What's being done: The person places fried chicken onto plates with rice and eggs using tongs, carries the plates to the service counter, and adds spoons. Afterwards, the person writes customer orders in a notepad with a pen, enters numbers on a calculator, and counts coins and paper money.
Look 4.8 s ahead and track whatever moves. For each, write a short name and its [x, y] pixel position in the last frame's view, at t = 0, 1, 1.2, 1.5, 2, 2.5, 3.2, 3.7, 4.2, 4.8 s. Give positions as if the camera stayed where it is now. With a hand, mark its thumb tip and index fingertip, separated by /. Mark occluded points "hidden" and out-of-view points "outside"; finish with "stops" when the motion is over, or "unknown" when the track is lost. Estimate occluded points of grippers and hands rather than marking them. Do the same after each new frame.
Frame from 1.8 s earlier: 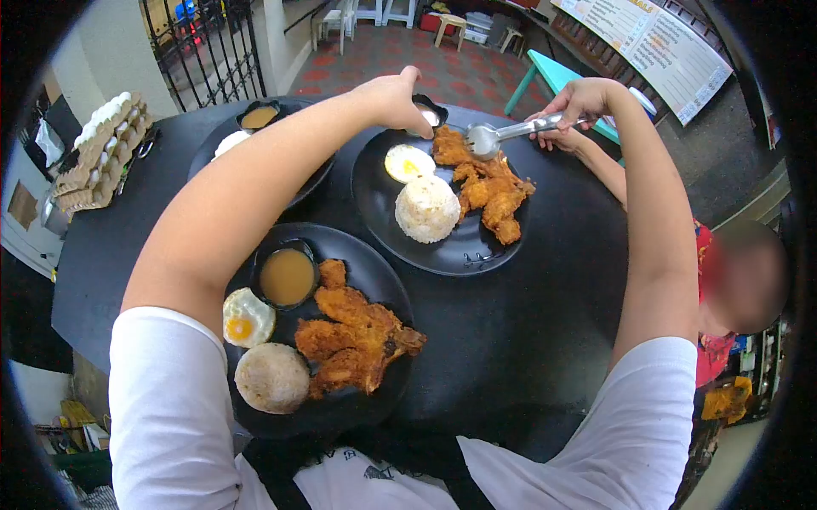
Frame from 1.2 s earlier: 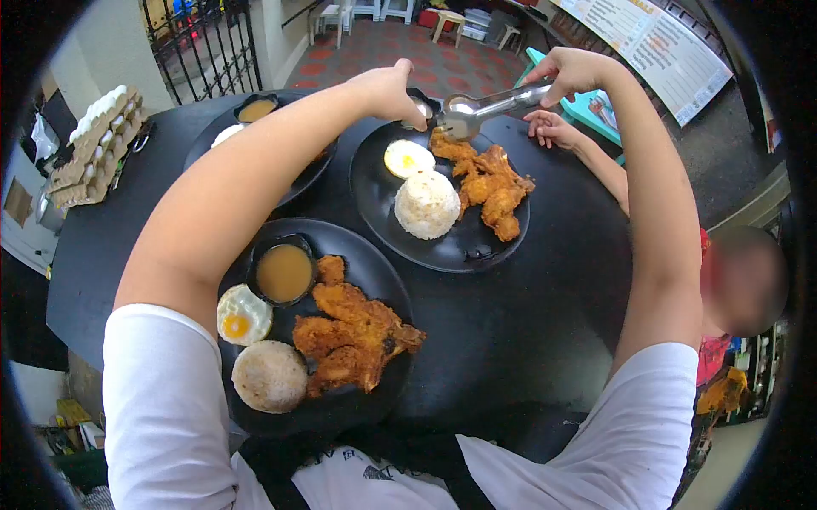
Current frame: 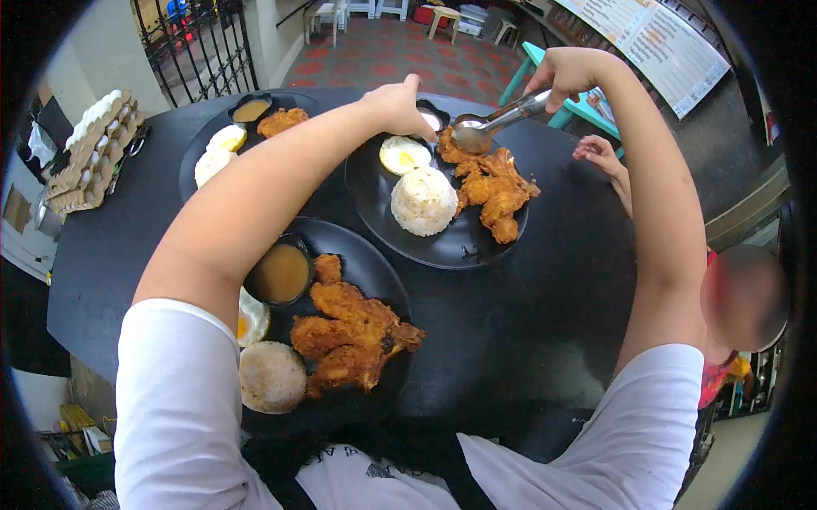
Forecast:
metal tongs: [500, 119] [519, 93] [560, 91] hidden hidden hidden hidden hidden hidden hidden
small black gravy cup: [430, 120] [428, 132] [434, 138] stops
left hand: [429, 140]/[412, 83] [443, 140]/[422, 91] [411, 87]/[385, 63] unknown
right hand: [557, 111]/[531, 93] [583, 98]/[558, 75] [642, 108]/[616, 72] unknown

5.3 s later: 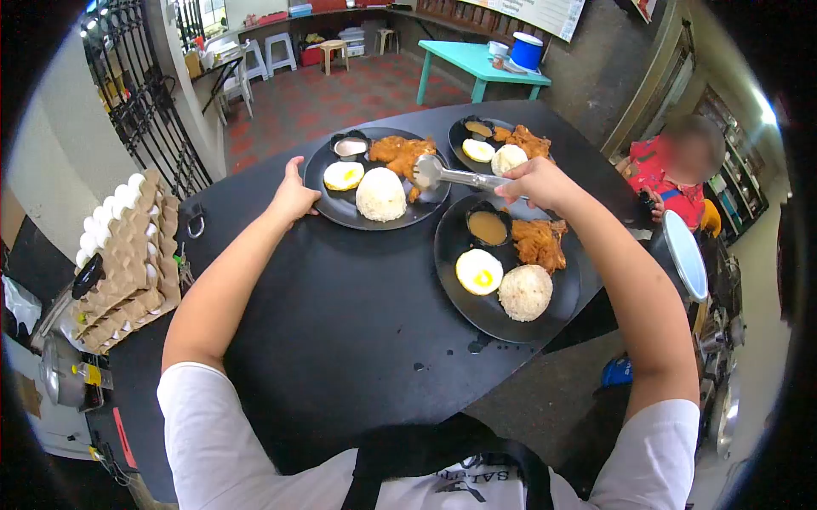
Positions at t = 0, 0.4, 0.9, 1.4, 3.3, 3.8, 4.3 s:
metal tongs: [465, 177] [454, 171] [465, 145] [494, 108] hidden hidden hidden
right hand: [499, 193]/[502, 188] [491, 183]/[495, 181] [501, 164]/[507, 155] [541, 142]/[544, 127] unknown

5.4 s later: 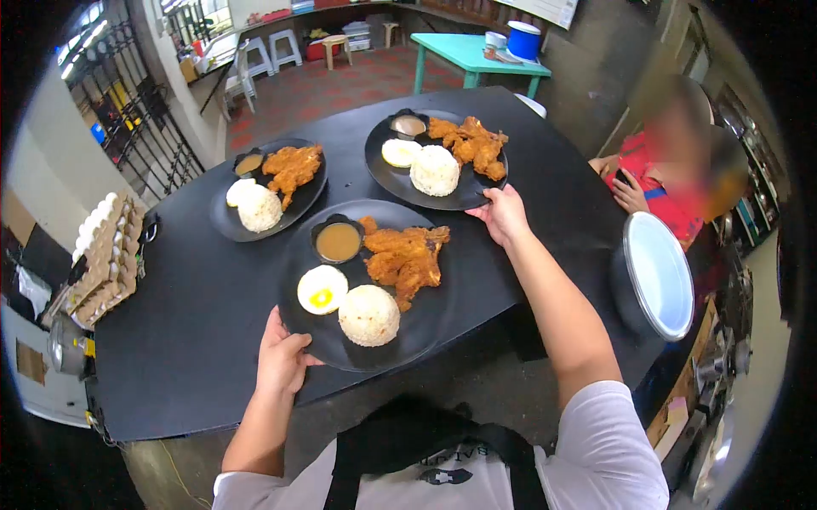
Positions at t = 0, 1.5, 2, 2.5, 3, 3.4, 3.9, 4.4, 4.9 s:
black plate with large chicken cut, rice and egg: [366, 283] [642, 251] [681, 225] [691, 216] [679, 190] [643, 148] [597, 110] [527, 72] [458, 31]
black plate with chicken pieces, rice and egg: [437, 158] [721, 385] [727, 321] [711, 272] [693, 225] [654, 170] [597, 113] [522, 70] [457, 39]
small black gravy cup: [408, 125] [744, 361] [744, 284] [724, 242] [703, 199] [661, 147] [601, 93] [521, 48] [452, 15]
small fried chicken piece: [442, 129] [743, 368] [744, 296] [725, 250] [705, 205] [663, 150] [604, 93] [525, 47] [457, 16]
left hand: [308, 339]/[301, 296] [693, 310]/[688, 291] [726, 234]/[720, 221] [726, 218]/[720, 206] [710, 192]/[704, 183] [673, 151]/[666, 143] [631, 110]/[624, 106] [561, 61]/[552, 59] [486, 14]/[476, 13]
right hand: [485, 188]/[483, 178] [741, 415]/[741, 413] [748, 336]/[747, 330] [734, 278]/[734, 274] [721, 227]/[720, 223] [686, 166]/[684, 163] [636, 107]/[632, 102] [561, 51]/[557, 48] [492, 11]/[488, 9]

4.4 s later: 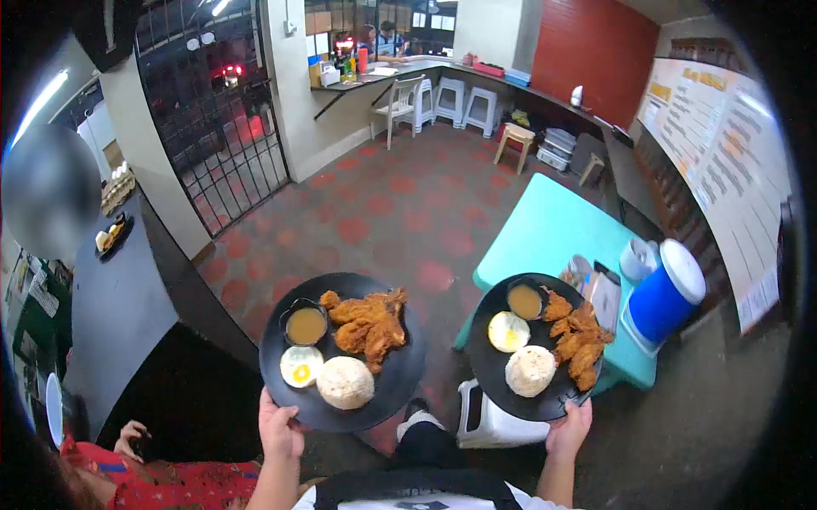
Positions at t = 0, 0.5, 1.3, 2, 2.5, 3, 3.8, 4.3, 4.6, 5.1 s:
black plate with large chicken cut, rice and egg: [342, 352] [368, 167] [425, 87] [432, 65] [441, 62] [438, 59] [437, 63] stops
black plate with chicken pieces, rice and egg: [536, 346] [497, 157] [485, 91] [470, 69] [474, 65] [466, 62] [461, 66] stops
small black gravy cup: [525, 300] [484, 132] [478, 81] [467, 62] [470, 60] [463, 58] [456, 63] stops
small fried chicken piece: [557, 306] [506, 138] [490, 84] [475, 65] [477, 61] [468, 59] [461, 64] stops
left hand: [293, 411]/[281, 378] [349, 157]/[337, 151] [417, 74]/[412, 73] [428, 55]/[424, 55] [439, 54]/[436, 54] [436, 53]/[433, 53] [436, 57]/[433, 57] [438, 59]/[434, 60] [436, 59]/[433, 59] [496, 61]/[496, 58]
right hand: [567, 400]/[575, 380] [527, 163]/[529, 157] [495, 89]/[497, 87] [476, 66]/[477, 66] [479, 62]/[480, 62] [470, 59]/[470, 59] [466, 61]/[467, 63] [469, 64]/[471, 67] [478, 65]/[477, 65] [518, 71]/[521, 73]

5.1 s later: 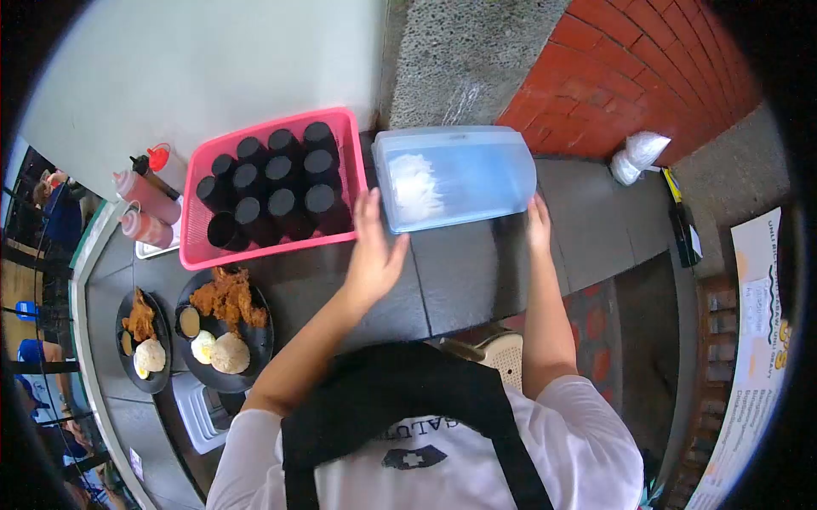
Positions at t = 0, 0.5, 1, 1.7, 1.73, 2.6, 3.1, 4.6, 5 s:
black plate with large chicken cut, rice and egg: [143, 340] [143, 340] [143, 340] [143, 340] [143, 340] [143, 340] [143, 340] [99, 360] [73, 324]
translucent lid of blue cutlery box: [454, 175] [462, 124] [449, 129] stops
napkin-wrapped spoon: hidden hidden hidden hidden hidden [115, 428] [114, 420] [94, 425] [65, 374]
napkin-wrapped spoon: hidden hidden hidden hidden hidden [199, 386] [190, 405] [242, 382] [238, 383]
left hand: [401, 237]/[375, 192] [410, 130]/[422, 100] [431, 188]/[434, 183] [460, 228]/[452, 216] [450, 250]/[442, 234] [143, 410]/[139, 409] [144, 406]/[137, 405] [110, 410]/[106, 403] [78, 364]/[77, 359]
right hand: [531, 199]/[534, 193] [528, 120]/[543, 120] [432, 211]/[432, 197] [438, 215]/[433, 202] [439, 217]/[433, 204] [207, 397]/[204, 387] [202, 416]/[193, 406] [249, 348]/[249, 342] [240, 351]/[241, 343]

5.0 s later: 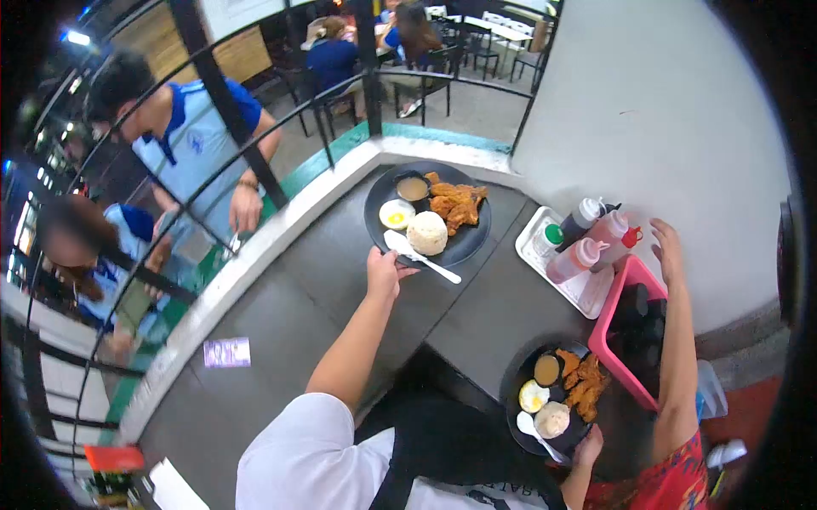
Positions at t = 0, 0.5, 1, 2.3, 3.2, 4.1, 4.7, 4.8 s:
black plate with large chicken cut, rice and egg: [428, 214] [431, 156] [433, 149] [445, 157] stops
black plate with chicken pieces, rice and egg: [554, 395] [553, 388] [552, 389] [436, 273] [421, 250] [424, 232] stops
small black gravy cup: [546, 368] [547, 367] [546, 368] [408, 257] [397, 230] [391, 219] [391, 219] hidden
small fried chicken piece: [568, 362] [567, 353] [565, 354] [427, 239] [421, 215] hidden hidden hidden
napkin-wrapped spoon: [421, 258] [425, 183] [428, 171] [436, 182] [436, 182] [436, 182] hidden hidden
napkin-wrapped spoon: [537, 436] [535, 426] [531, 427] [443, 314] [427, 285] [428, 265] [428, 265] hidden
left hand: [395, 251]/[395, 243] [404, 173]/[404, 167] [407, 162]/[406, 158] [334, 259]/[314, 241] [331, 277]/[313, 259] [456, 354]/[457, 346] [563, 373]/[564, 353] [559, 375]/[559, 353]
right hand: [590, 425]/[587, 419] [571, 430]/[576, 425] [569, 426]/[570, 425] [483, 292]/[483, 289] [465, 269]/[464, 270] [563, 415]/[558, 416] [672, 425]/[674, 420] [670, 407]/[671, 406]

